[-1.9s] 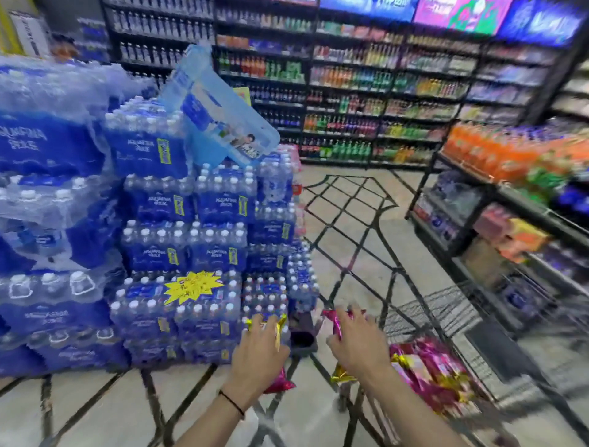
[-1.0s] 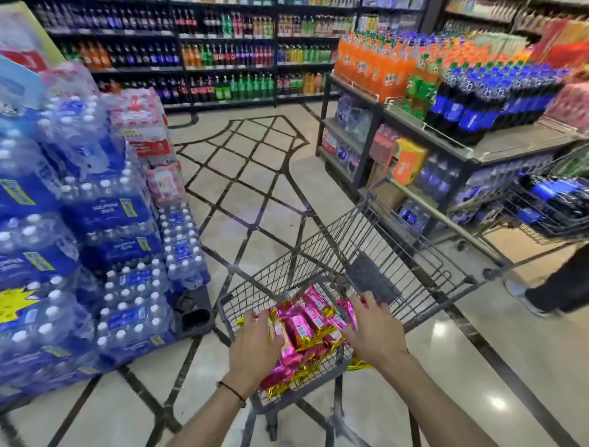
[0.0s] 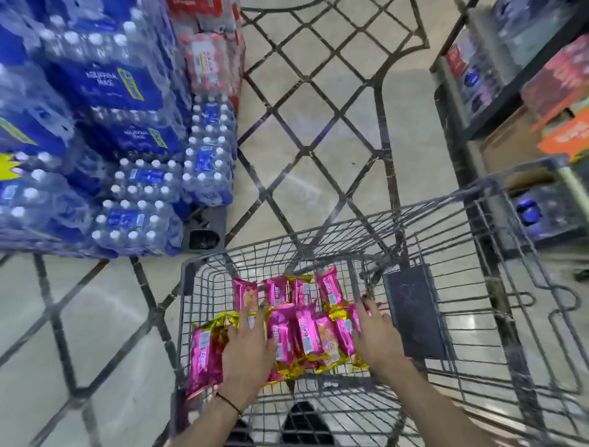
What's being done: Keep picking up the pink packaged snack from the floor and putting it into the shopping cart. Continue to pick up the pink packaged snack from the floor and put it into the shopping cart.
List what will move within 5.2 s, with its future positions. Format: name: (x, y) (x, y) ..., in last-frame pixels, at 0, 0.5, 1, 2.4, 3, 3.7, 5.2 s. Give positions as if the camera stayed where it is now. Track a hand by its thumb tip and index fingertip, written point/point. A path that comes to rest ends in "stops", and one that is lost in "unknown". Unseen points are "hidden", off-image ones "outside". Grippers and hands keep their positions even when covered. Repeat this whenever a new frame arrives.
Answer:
pink and gold snack packet: (252, 347) (253, 343) (250, 344) (156, 445) hidden hidden hidden
pink and gold snack packet: (361, 334) (349, 330) (342, 330) (261, 417) hidden hidden hidden
left hand: (272, 337)/(262, 298) (267, 334)/(256, 300) (268, 335)/(254, 306) outside unknown
right hand: (356, 328)/(358, 301) (345, 334)/(340, 309) (346, 336)/(342, 311) (92, 233)/(88, 181) outside unknown

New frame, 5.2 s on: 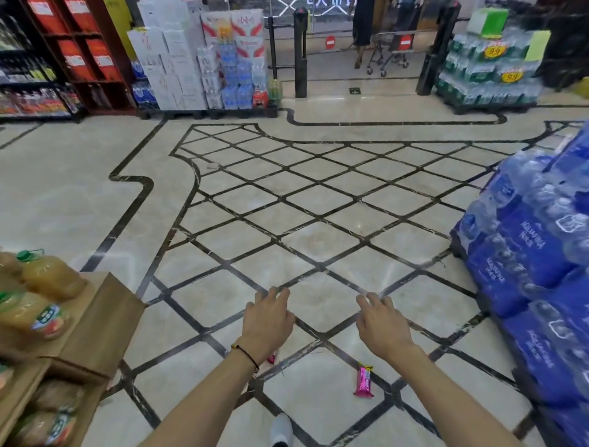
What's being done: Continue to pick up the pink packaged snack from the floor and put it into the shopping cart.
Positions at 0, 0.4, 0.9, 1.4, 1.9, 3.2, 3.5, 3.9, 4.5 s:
pink and gold snack packet: (271, 356) (271, 356) (271, 356) (271, 356) (266, 346) (277, 305) (290, 276) (328, 255) (405, 234)
pink and gold snack packet: (364, 381) (364, 381) (364, 381) (364, 381) (363, 380) (369, 320) (381, 297) (410, 287) (509, 316)
left hand: (286, 308)/(285, 293) (279, 291)/(282, 279) (280, 315)/(279, 305) (281, 342)/(278, 331) (281, 353)/(278, 339) (284, 305)/(287, 288) (299, 276)/(301, 261) (338, 255)/(343, 237) (422, 240)/(433, 222)
right hand: (361, 314)/(358, 298) (349, 312)/(350, 299) (354, 354)/(353, 341) (353, 383)/(354, 370) (356, 377)/(359, 362) (362, 317)/(364, 296) (373, 290)/(377, 267) (404, 277)/(407, 255) (501, 294)/(524, 271)

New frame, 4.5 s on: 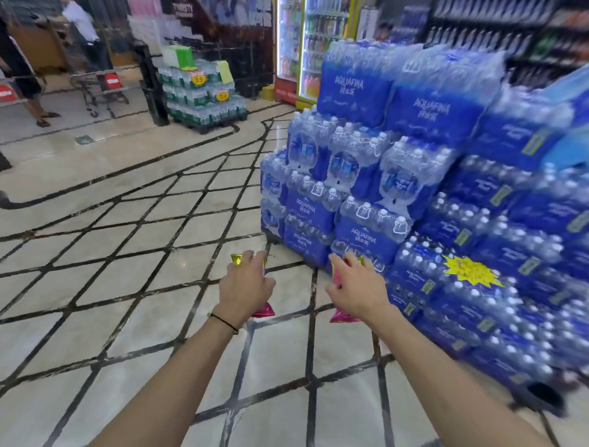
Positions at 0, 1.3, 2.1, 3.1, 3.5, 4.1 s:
pink and gold snack packet: (252, 286) outside outside outside outside outside
pink and gold snack packet: (344, 289) outside outside outside outside outside
left hand: (266, 279)/(262, 259) outside outside outside outside outside
right hand: (334, 282)/(333, 257) outside outside outside outside outside

